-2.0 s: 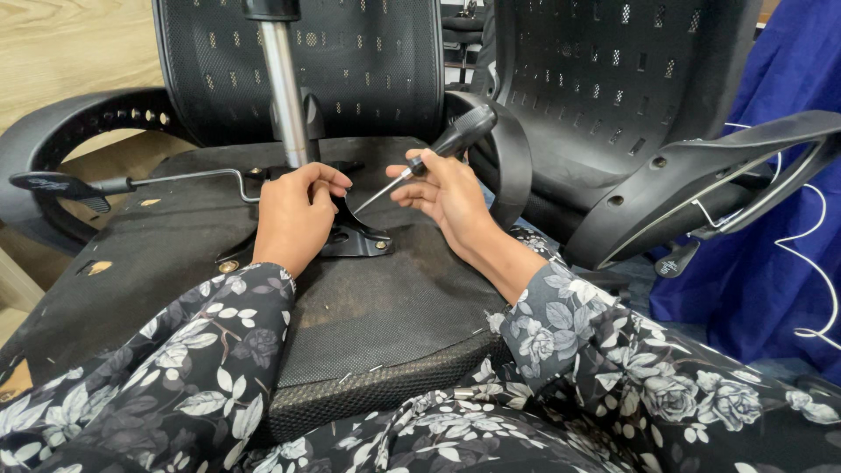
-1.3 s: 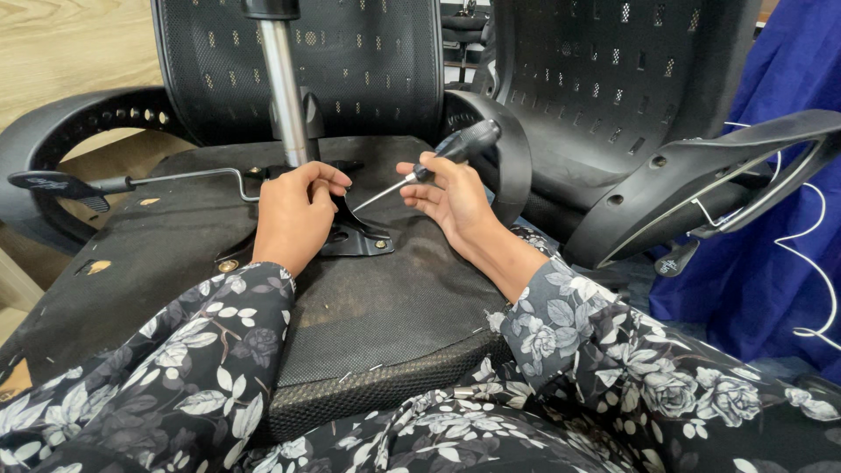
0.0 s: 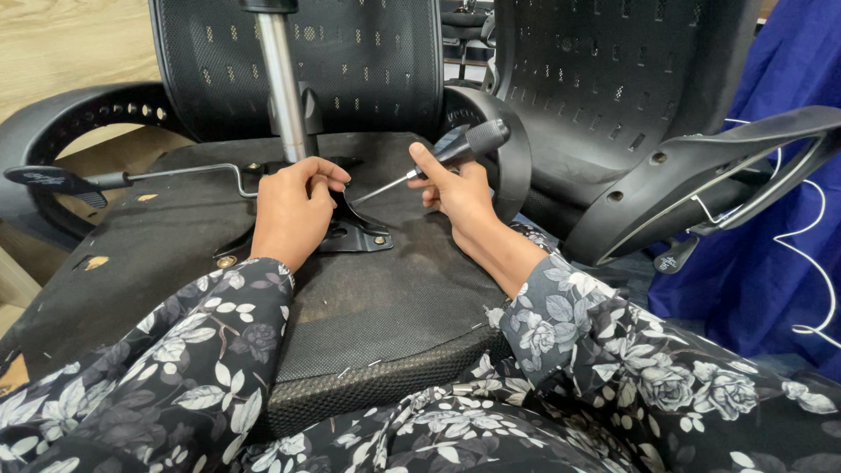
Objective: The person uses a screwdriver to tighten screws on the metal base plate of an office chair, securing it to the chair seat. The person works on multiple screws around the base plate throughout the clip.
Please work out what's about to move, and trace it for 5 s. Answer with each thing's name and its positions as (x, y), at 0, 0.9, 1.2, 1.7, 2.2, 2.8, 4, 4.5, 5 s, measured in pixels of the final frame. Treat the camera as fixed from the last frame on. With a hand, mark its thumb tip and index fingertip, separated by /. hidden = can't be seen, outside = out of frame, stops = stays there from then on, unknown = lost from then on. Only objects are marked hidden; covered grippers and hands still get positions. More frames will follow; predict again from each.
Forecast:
black-handled screwdriver: (444, 155) (444, 152) (438, 151) (439, 154) (443, 153) (446, 157) (435, 142) (429, 132) (420, 129)
left hand: (317, 176)/(340, 179) (317, 176)/(340, 179) (317, 175)/(340, 178) (318, 175)/(339, 179) (317, 177)/(340, 181) (318, 176)/(341, 179) (332, 187)/(278, 145) (345, 206)/(261, 139) (339, 214)/(251, 144)
right hand: (415, 148)/(425, 166) (425, 145)/(426, 156) (422, 150)/(413, 160) (427, 160)/(428, 152) (421, 153)/(414, 166) (406, 148)/(417, 171) (411, 137)/(411, 138) (402, 131)/(409, 128) (388, 129)/(394, 129)

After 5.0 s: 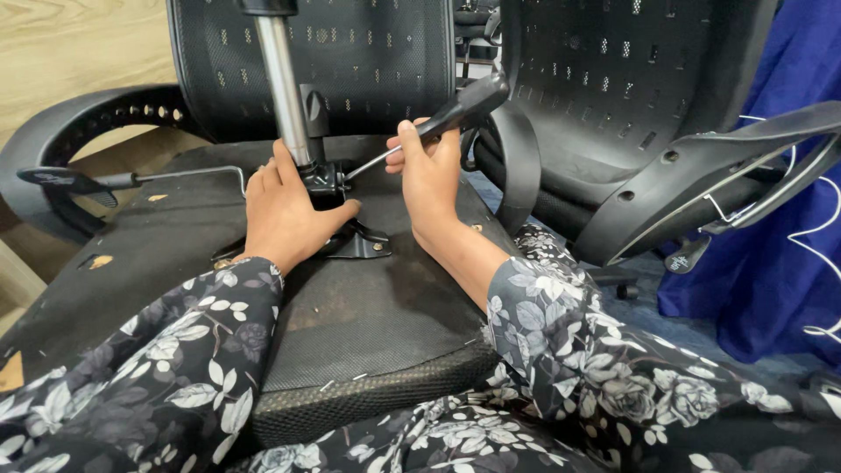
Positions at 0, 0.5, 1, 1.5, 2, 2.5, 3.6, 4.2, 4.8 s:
black-handled screwdriver: (439, 124) (422, 111) (378, 131) (391, 127) (414, 123) (436, 124) (393, 172) (373, 151) (389, 147)
black office chair with metal base plate: (326, 229) (326, 229) (326, 229) (326, 229) (326, 229) (326, 229) (338, 202) (335, 199) (344, 198)
left hand: (355, 207)/(272, 134) (225, 149)/(234, 169) (268, 172)/(277, 174) (284, 178)/(282, 183) (311, 184)/(311, 184) (296, 179)/(290, 173) (298, 176)/(285, 155) (307, 175)/(282, 154) (309, 185)/(309, 161)
right hand: (407, 123)/(414, 123) (387, 113)/(390, 118) (343, 171)/(344, 147) (361, 169)/(359, 146) (383, 165)/(378, 144) (411, 133)/(405, 131) (361, 206)/(390, 197) (374, 186)/(392, 164) (387, 181)/(402, 157)

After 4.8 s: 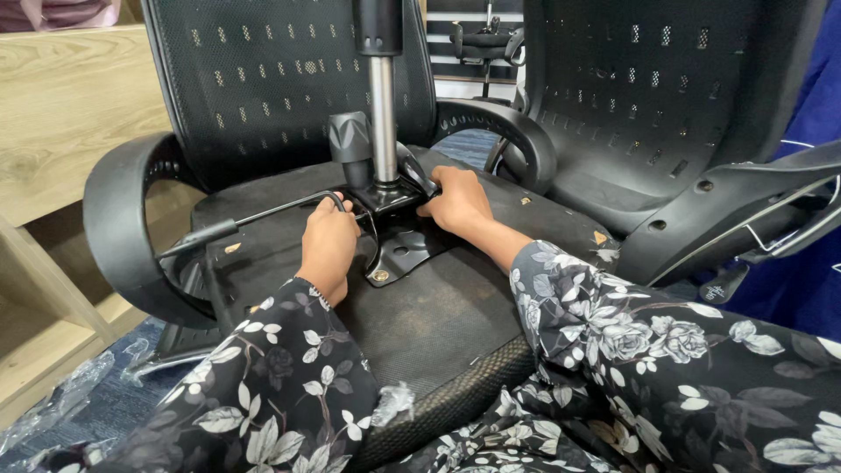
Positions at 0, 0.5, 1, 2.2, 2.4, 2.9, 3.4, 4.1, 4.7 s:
black-handled screwdriver: (420, 177) (429, 175) (421, 141) (390, 148) (389, 149) (455, 132) (457, 146) stops
left hand: (347, 220)/(343, 195) (341, 221)/(339, 194) (324, 199)/(327, 195) (349, 223)/(354, 210) (351, 228)/(358, 207) (353, 209)/(362, 193) (367, 212)/(374, 189) (404, 216)/(410, 180) (412, 203)/(414, 193)
right hand: (420, 211)/(432, 187) (429, 209)/(443, 194) (413, 134)/(404, 121) (365, 184)/(380, 153) (365, 188)/(384, 163) (426, 145)/(440, 135) (436, 156)/(466, 134) (444, 148)/(471, 127) (463, 152)/(450, 143)

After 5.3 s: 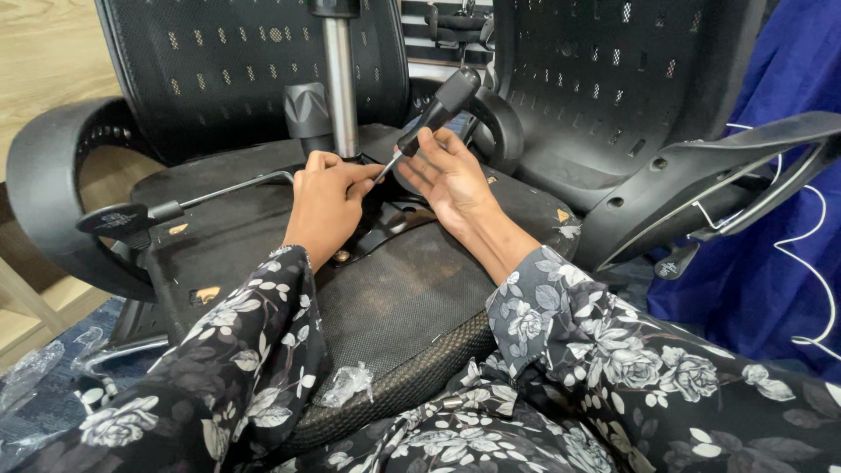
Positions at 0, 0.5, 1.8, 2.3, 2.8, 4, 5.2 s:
black-handled screwdriver: (427, 124) (445, 150) (435, 136) (429, 139) (416, 122) (426, 133) (432, 142)
left hand: (371, 183)/(380, 169) (378, 194)/(382, 182) (371, 191)/(379, 174) (356, 204)/(379, 165) (368, 188)/(371, 170) (368, 196)/(374, 179) (365, 195)/(376, 179)
right hand: (424, 131)/(425, 136) (417, 137)/(416, 140) (419, 139)/(409, 133) (420, 147)/(422, 143) (419, 140)/(406, 129) (403, 140)/(409, 136) (421, 138)/(433, 127)

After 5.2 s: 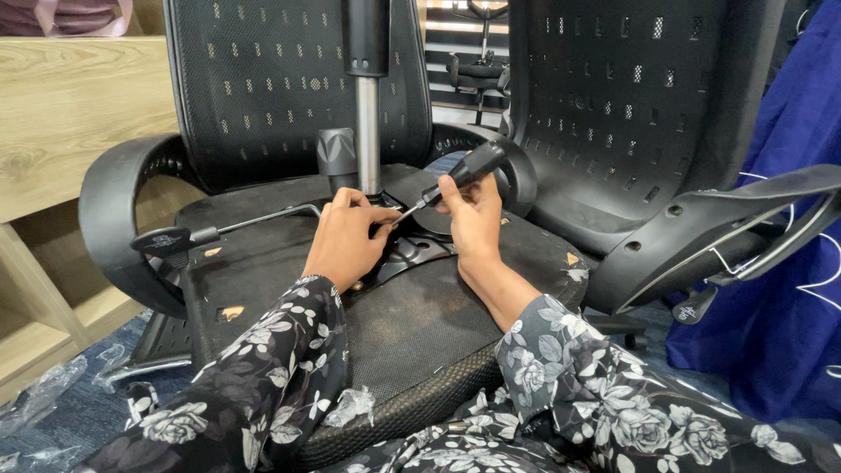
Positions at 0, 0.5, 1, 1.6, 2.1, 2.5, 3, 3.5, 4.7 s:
black-handled screwdriver: (452, 180) (452, 180) (451, 181) (453, 183) (449, 188) (457, 193) (456, 191) (460, 199) (464, 202)
right hand: (442, 176)/(454, 167) (450, 178)/(474, 154) (461, 175)/(475, 155) (451, 173)/(465, 164) (425, 183)/(440, 169) (437, 193)/(467, 173) (435, 187)/(465, 176) (466, 183)/(489, 175) (485, 193)/(512, 162)

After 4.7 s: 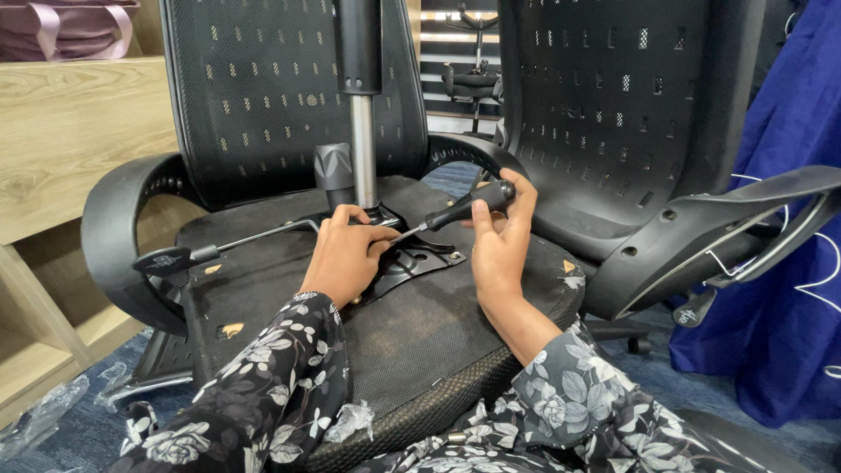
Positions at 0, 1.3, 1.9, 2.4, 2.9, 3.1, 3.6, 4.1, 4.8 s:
right hand: (477, 202)/(503, 172) (464, 199)/(514, 183) (450, 198)/(496, 155) (464, 204)/(512, 177) (457, 200)/(494, 181) (444, 202)/(478, 202) (450, 214)/(508, 170) (452, 203)/(509, 161) (446, 201)/(465, 194)

